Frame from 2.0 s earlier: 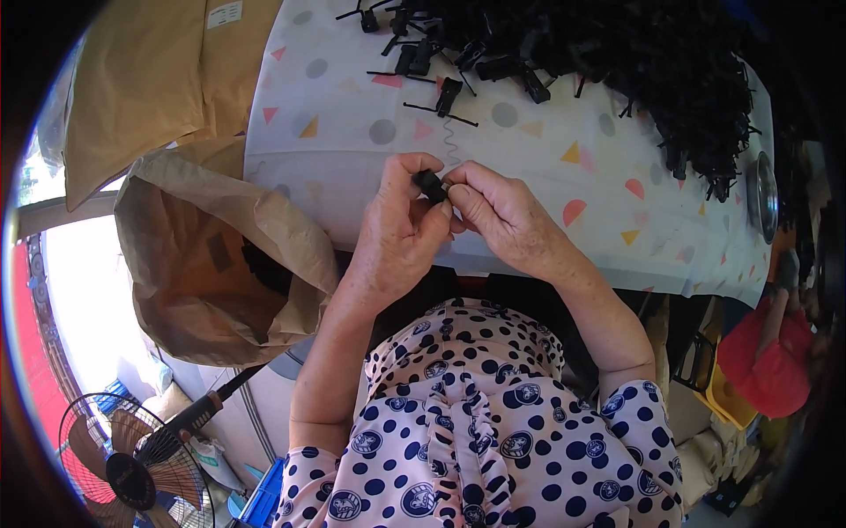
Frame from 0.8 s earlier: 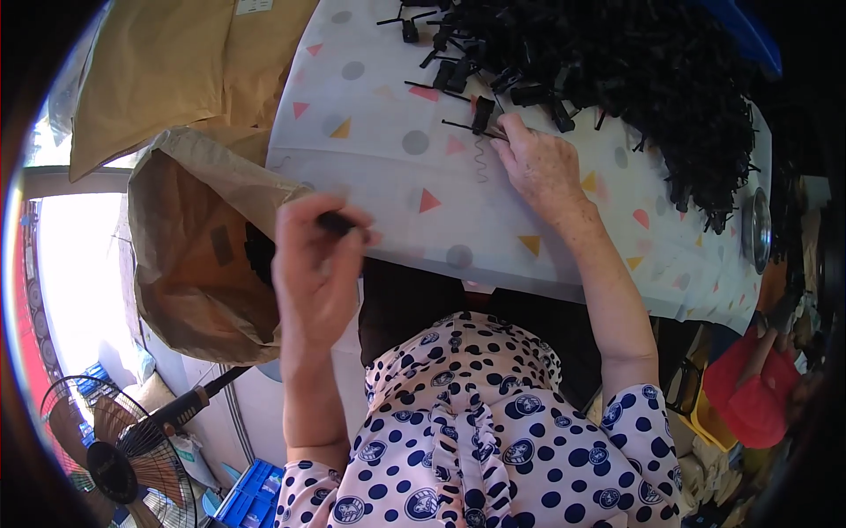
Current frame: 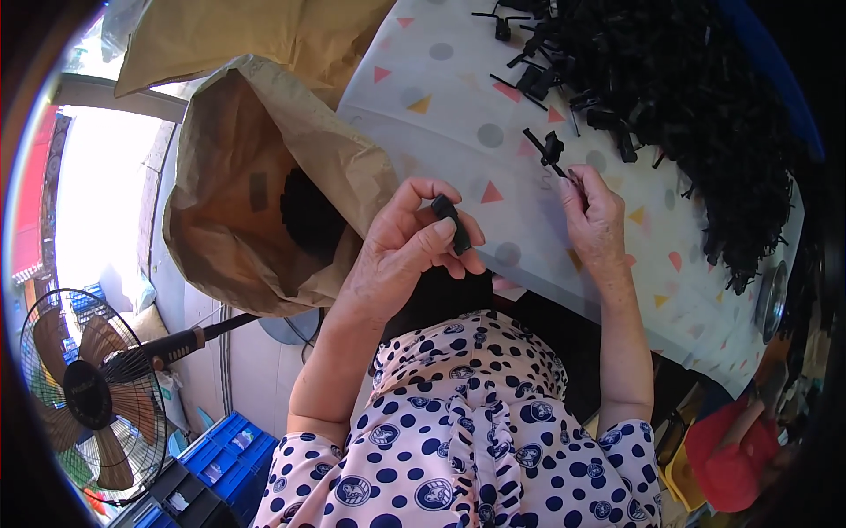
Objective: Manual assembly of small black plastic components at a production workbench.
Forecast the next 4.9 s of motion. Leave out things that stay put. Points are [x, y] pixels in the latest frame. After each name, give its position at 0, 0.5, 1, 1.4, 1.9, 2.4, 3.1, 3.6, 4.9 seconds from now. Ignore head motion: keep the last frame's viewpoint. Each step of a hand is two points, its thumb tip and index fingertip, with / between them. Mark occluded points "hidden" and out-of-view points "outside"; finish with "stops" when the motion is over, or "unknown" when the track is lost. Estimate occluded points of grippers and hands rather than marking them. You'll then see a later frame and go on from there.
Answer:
black plastic part: [551, 149] [535, 168] [536, 232] [537, 223] [523, 229] [526, 188] [560, 232] [541, 215] [401, 188]
small metal trimming blade: [579, 189] [570, 204] [560, 221] [550, 236] [528, 231] [554, 207] [580, 213] [542, 219] hidden
left hand: [451, 223]/[453, 196] [391, 230]/[373, 170] [530, 250]/[534, 196] [541, 242]/[537, 204] [515, 242]/[523, 216] [529, 209]/[532, 174] [554, 245]/[569, 207] [529, 232]/[542, 193] [388, 204]/[392, 165]
right hand: [563, 184]/[570, 177] [549, 208]/[552, 203] [535, 266]/[541, 262] [562, 242]/[553, 232] [530, 236]/[526, 235] [556, 211]/[546, 207] [556, 234]/[551, 222] [555, 220]/[533, 197] [509, 158]/[510, 134]

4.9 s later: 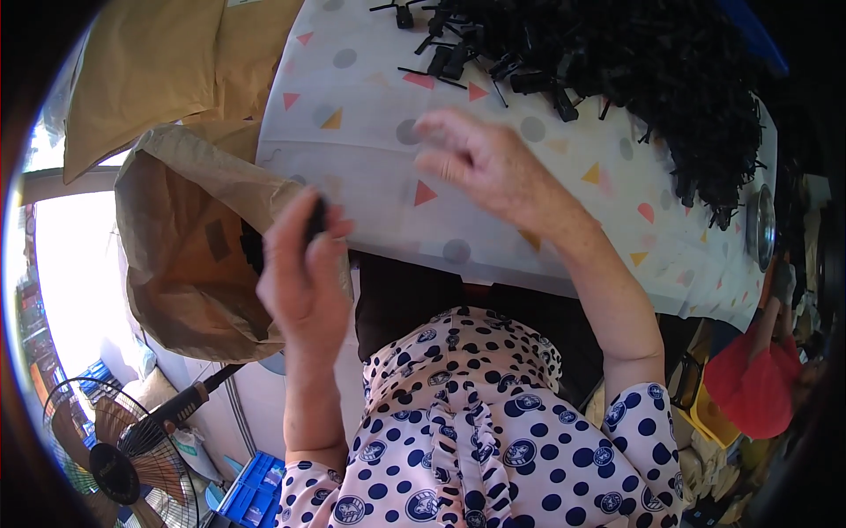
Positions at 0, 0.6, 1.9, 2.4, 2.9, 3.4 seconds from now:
black plastic part: [439, 61] [434, 71] [480, 288] [461, 269] [498, 315] [466, 305]
small metal trimming blade: hidden [474, 90] [489, 287] [498, 272] [534, 288] [482, 306]
left hand: [313, 236]/[305, 196] [340, 237]/[330, 192] [475, 298]/[487, 269] [463, 288]/[462, 249] [489, 325]/[502, 274] [470, 319]/[479, 281]
right hand: [432, 152]/[430, 125] [469, 105]/[473, 100] [492, 300]/[481, 265] [497, 284]/[488, 256] [514, 310]/[508, 297] [490, 313]/[474, 311]

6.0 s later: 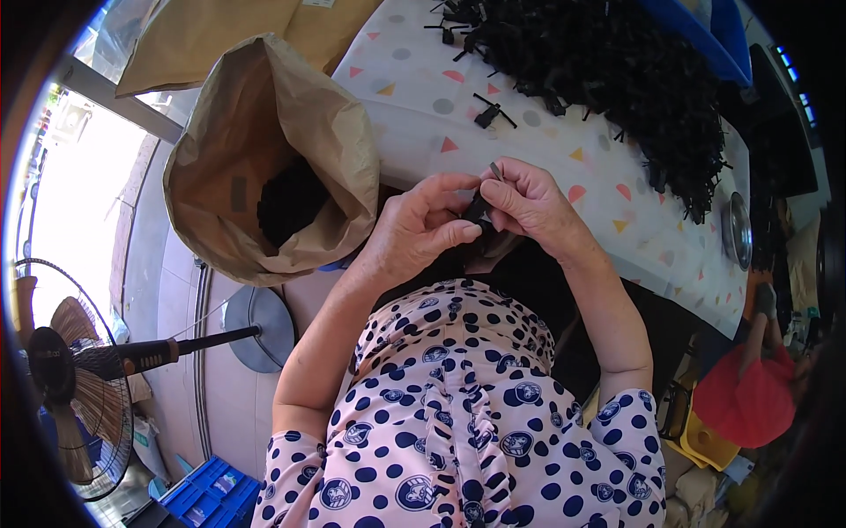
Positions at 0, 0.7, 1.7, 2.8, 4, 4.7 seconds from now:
black plastic part: [478, 211] [471, 201] [467, 197] [480, 224] hidden hidden
black plastic part: [488, 116] [488, 116] [488, 116] [488, 116] [492, 118] [488, 221]
left hand: [473, 225]/[473, 182] [465, 219]/[472, 190] [448, 209]/[461, 183] [483, 244]/[491, 207] [392, 205]/[378, 157] [480, 237]/[491, 195]
right hand: [485, 176]/[487, 193] [496, 198]/[476, 188] [460, 206]/[452, 189] [500, 222]/[490, 233] [519, 132]/[526, 137] [510, 223]/[492, 233]

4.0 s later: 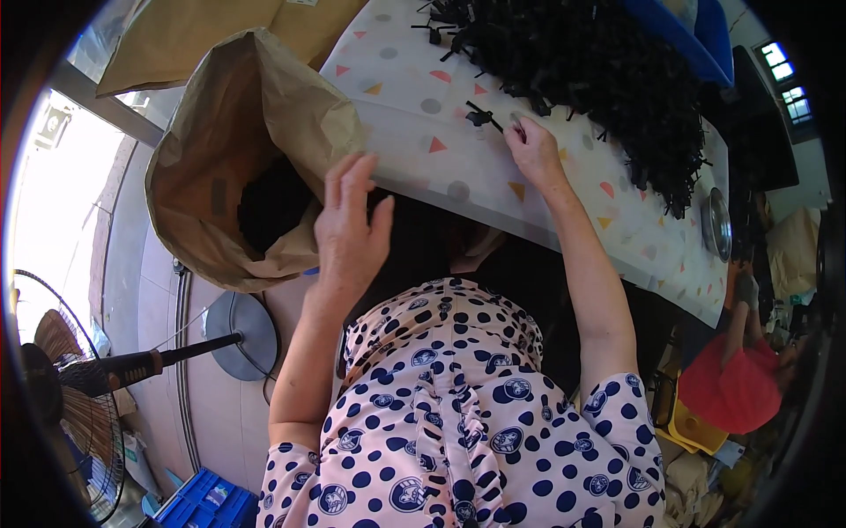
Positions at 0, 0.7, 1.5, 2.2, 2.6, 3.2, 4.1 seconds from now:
black plastic part: [480, 117] [481, 219] [469, 223] [447, 197] [486, 230] [477, 234] [282, 189]
small metal trimming blade: hidden hidden [469, 219] [490, 216] [502, 209] hidden hidden
left hand: [382, 205]/[371, 156] [470, 235]/[481, 193] [461, 231]/[472, 199] [443, 200]/[445, 174] [470, 228]/[480, 201] [472, 250]/[478, 220] [297, 192]/[287, 167]
right hand: [505, 131]/[512, 136] [500, 221]/[482, 231] [470, 226]/[459, 209] [480, 219]/[471, 199] [496, 225]/[486, 221] [482, 238]/[474, 243] [522, 121]/[534, 114]

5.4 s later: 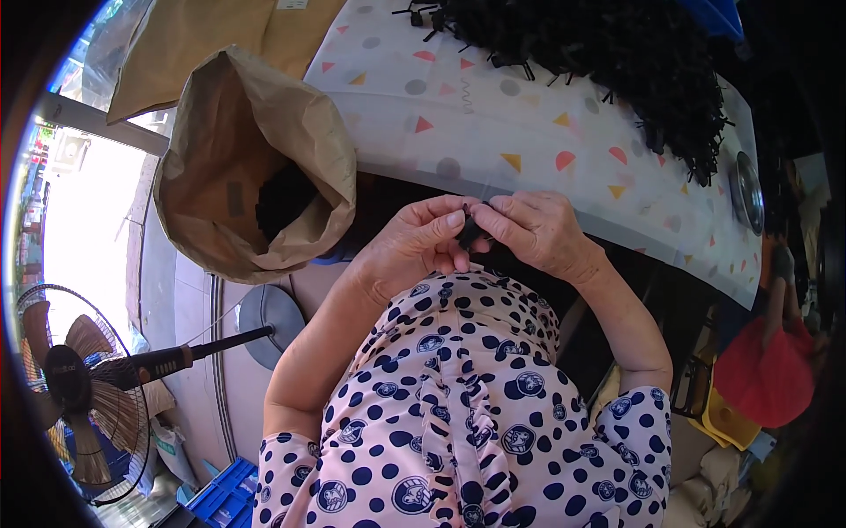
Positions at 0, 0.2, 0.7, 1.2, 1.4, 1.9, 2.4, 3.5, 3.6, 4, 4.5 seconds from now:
black plastic part: [469, 230] [471, 208] [455, 201] [456, 202] [458, 202] [445, 185] [468, 215] [418, 187] [391, 178] hidden hidden
small metal trimming blade: hidden hidden [457, 206] [460, 205] [461, 204] [482, 200] [507, 196] hidden hidden hidden [517, 125]
left hand: [457, 208]/[478, 206] [460, 215]/[468, 196] [447, 217]/[451, 187] [454, 215]/[457, 188] [452, 216]/[458, 188] [443, 200]/[444, 165] [460, 217]/[469, 183] [419, 201]/[418, 172] [386, 189]/[384, 161] [331, 161]/[321, 117] [497, 137]/[508, 88]
right hand: [495, 225]/[482, 208] [483, 227]/[482, 190] [462, 210]/[451, 189] [465, 209]/[450, 188] [464, 209]/[453, 189] [475, 198]/[461, 183] [492, 210]/[487, 206] [427, 190]/[417, 183] [430, 168]/[423, 161] [525, 84]/[535, 77] [506, 125]/[506, 145]

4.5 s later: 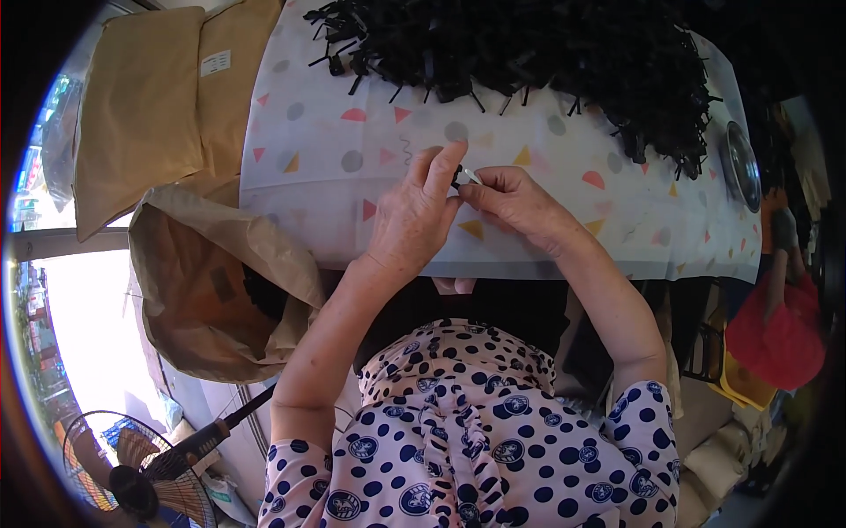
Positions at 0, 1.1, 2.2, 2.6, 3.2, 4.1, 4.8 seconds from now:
black plastic part: [456, 177] [405, 203] [410, 196] [424, 197] [408, 184] [218, 252] hidden
small metal trimming blade: [473, 178] [414, 196] [450, 163] [456, 173] [418, 185] [431, 127] [421, 98]
left hand: [453, 199]/[453, 142] [414, 218]/[405, 192] [396, 185]/[408, 167] [433, 209]/[436, 170] [408, 197]/[406, 162] [223, 260]/[212, 237] [268, 156]/[207, 133]
right hand: [460, 184]/[465, 203] [416, 205]/[416, 209] [420, 202]/[417, 167] [428, 194]/[432, 191] [424, 181]/[402, 174] [433, 135]/[411, 141] [434, 109]/[412, 119]

